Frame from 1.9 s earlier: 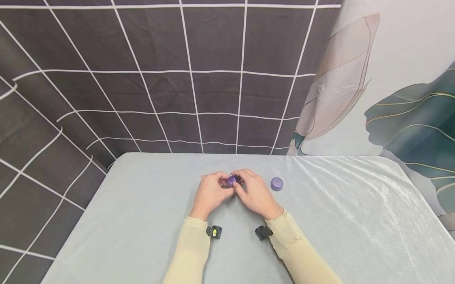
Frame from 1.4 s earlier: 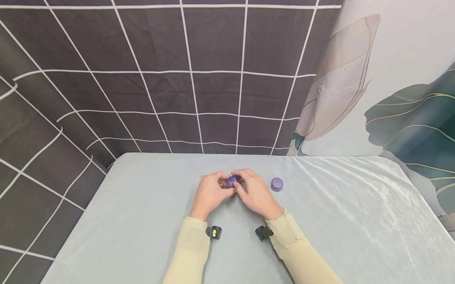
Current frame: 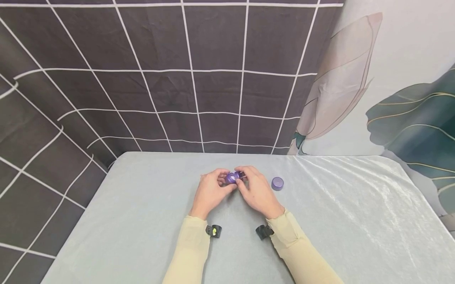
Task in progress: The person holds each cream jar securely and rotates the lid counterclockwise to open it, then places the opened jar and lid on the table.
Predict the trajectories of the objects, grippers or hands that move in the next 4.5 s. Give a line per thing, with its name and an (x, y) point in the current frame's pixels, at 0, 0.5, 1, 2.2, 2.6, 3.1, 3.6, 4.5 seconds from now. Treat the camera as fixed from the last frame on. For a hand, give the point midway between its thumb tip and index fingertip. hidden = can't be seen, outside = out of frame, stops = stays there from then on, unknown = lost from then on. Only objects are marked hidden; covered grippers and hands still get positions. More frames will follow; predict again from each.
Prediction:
small purple cream jar: (230, 178) (228, 177) (225, 177) (222, 180) (221, 181) stops
left hand: (235, 179) (232, 178) (228, 178) (227, 181) (225, 182) stops

